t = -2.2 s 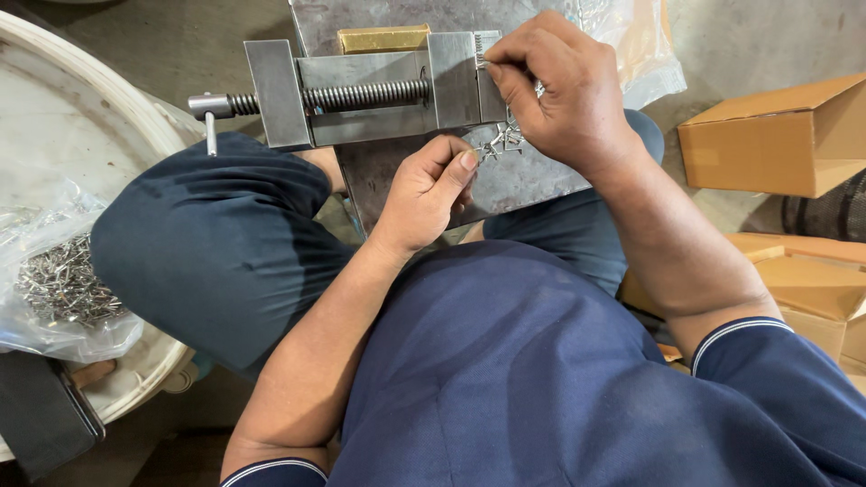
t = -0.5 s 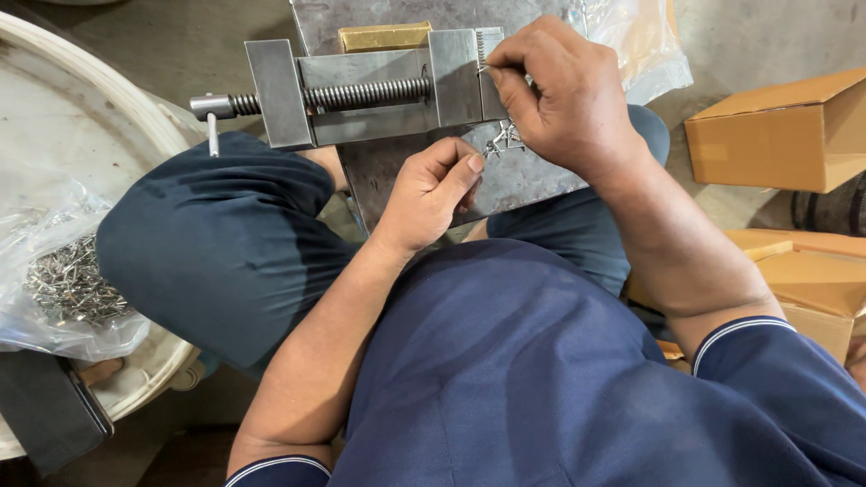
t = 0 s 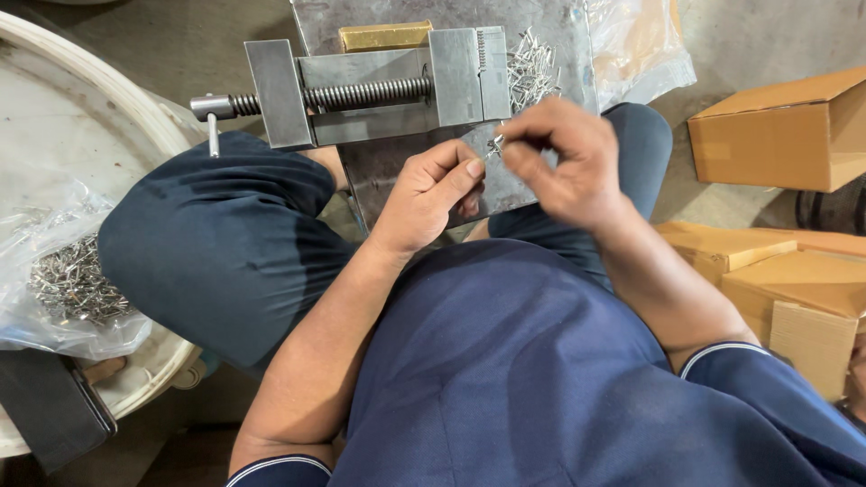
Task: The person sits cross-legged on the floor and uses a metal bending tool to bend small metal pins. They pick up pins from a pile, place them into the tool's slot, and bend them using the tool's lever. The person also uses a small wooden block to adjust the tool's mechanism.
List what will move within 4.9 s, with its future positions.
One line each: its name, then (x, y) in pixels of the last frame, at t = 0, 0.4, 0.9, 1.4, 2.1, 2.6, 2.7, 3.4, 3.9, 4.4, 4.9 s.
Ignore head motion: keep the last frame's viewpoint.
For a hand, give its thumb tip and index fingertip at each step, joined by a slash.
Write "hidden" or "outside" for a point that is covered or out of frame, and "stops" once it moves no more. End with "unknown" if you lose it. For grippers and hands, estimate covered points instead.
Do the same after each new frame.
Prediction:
small silver metal pin: (489, 154) (498, 131) (486, 69) (486, 70) (488, 65) (482, 70) hidden hidden hidden hidden hidden
left hand: (476, 165)/(478, 182) (462, 161)/(472, 167) (482, 168)/(482, 159) (485, 171)/(484, 158) (489, 173)/(487, 157) (487, 170)/(485, 155) (484, 165)/(479, 153) (472, 163)/(466, 165) (480, 168)/(471, 163) (486, 169)/(492, 153) (484, 179)/(481, 179)
right hand: (507, 146)/(503, 132) (502, 133)/(508, 128) (497, 68)/(506, 65) (495, 68)/(505, 65) (497, 66)/(505, 62) (508, 73)/(501, 50) (517, 78)/(518, 63) (490, 164)/(495, 136) (506, 151)/(511, 142) (501, 166)/(513, 148) (493, 168)/(493, 158)

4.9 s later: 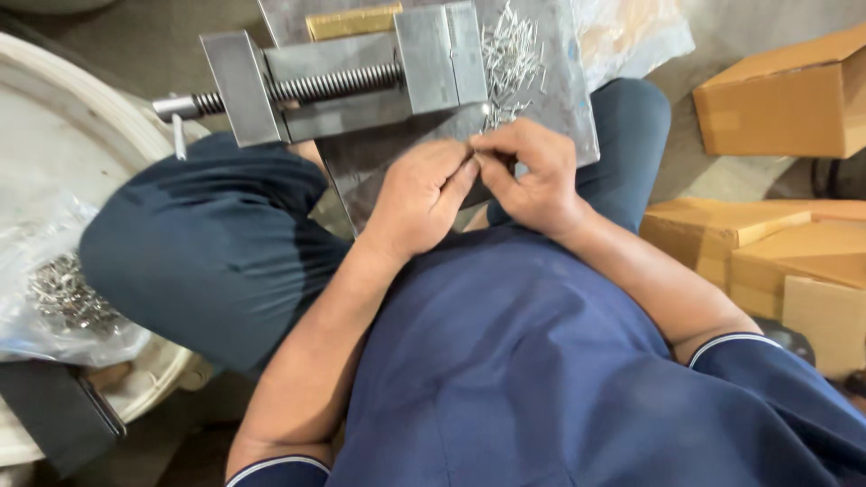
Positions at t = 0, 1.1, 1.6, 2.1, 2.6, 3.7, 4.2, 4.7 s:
small silver metal pin: (472, 149) (466, 47) (465, 48) hidden hidden hidden hidden hidden
left hand: (473, 164)/(471, 165) (472, 149)/(467, 134) (472, 152)/(468, 136) (465, 150)/(461, 133) (458, 147)/(457, 131) (452, 157)/(447, 140) (451, 150)/(448, 132) (452, 144)/(450, 129)
right hand: (483, 152)/(481, 142) (483, 47)/(491, 38) (479, 51)/(485, 43) (504, 68)/(511, 68) (525, 127)/(527, 120) (507, 131)/(510, 124) (505, 139)/(505, 131) (506, 149)/(507, 141)

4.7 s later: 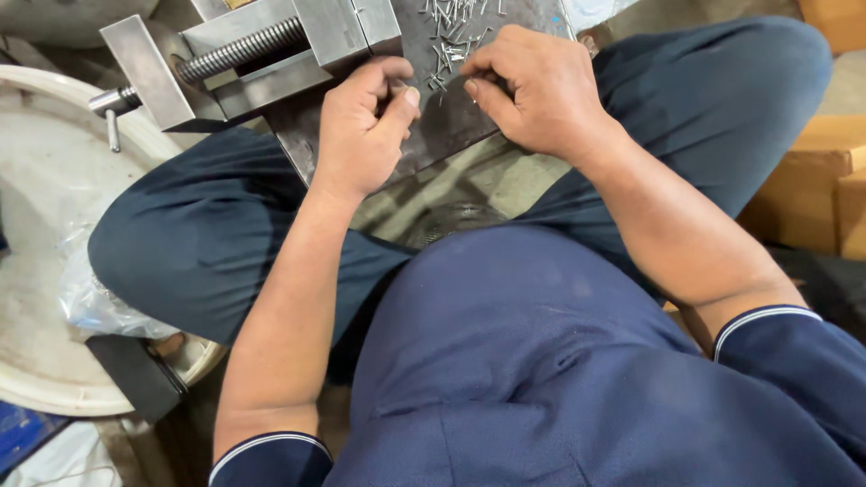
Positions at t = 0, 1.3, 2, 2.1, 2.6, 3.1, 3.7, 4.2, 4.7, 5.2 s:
small silver metal pin: hidden (427, 85) (363, 1) (366, 4) hidden hidden hidden hidden hidden hidden
small silver metal pin: hidden hidden hidden hidden hidden hidden hidden hidden (444, 77) (425, 76)
left hand: (413, 93)/(412, 76) (425, 98)/(435, 96) (425, 85)/(435, 83) (423, 82)/(435, 80) (404, 83)/(415, 79) (403, 85)/(414, 79) (411, 85)/(417, 77) (410, 87)/(416, 76) (419, 95)/(417, 68) (421, 94)/(425, 85)
right hand: (478, 88)/(476, 77) (435, 85)/(439, 78) outside (397, 1)/outside (456, 87)/(459, 71) (440, 94)/(437, 78) (479, 60)/(478, 52) (444, 88)/(435, 63) (463, 56)/(462, 58) (444, 63)/(442, 73)

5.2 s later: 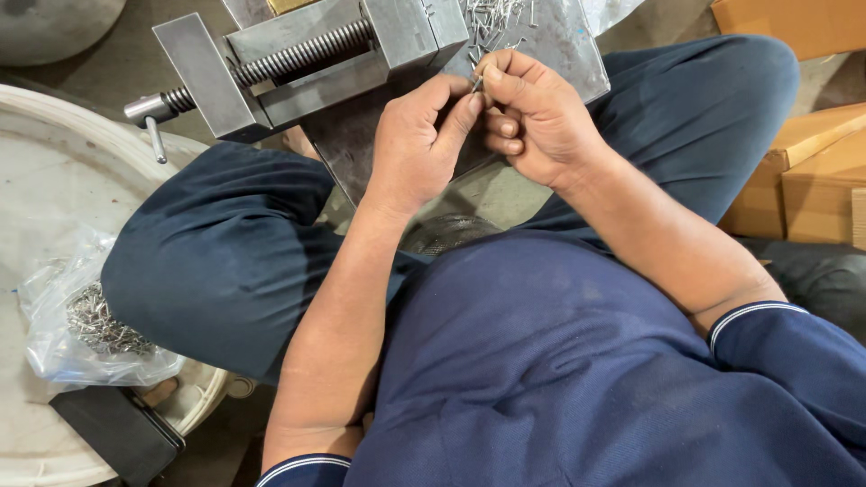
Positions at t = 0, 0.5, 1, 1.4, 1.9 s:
small silver metal pin: (478, 82) (473, 81) (471, 99) (472, 97) (447, 9)
left hand: (478, 99)/(478, 91) (471, 92)/(471, 93) (471, 107)/(462, 114) (467, 99)/(469, 116) (468, 87)/(469, 108)
right hand: (497, 70)/(491, 80) (491, 77)/(486, 83) (480, 101)/(475, 90) (485, 100)/(481, 90) (468, 3)/outside

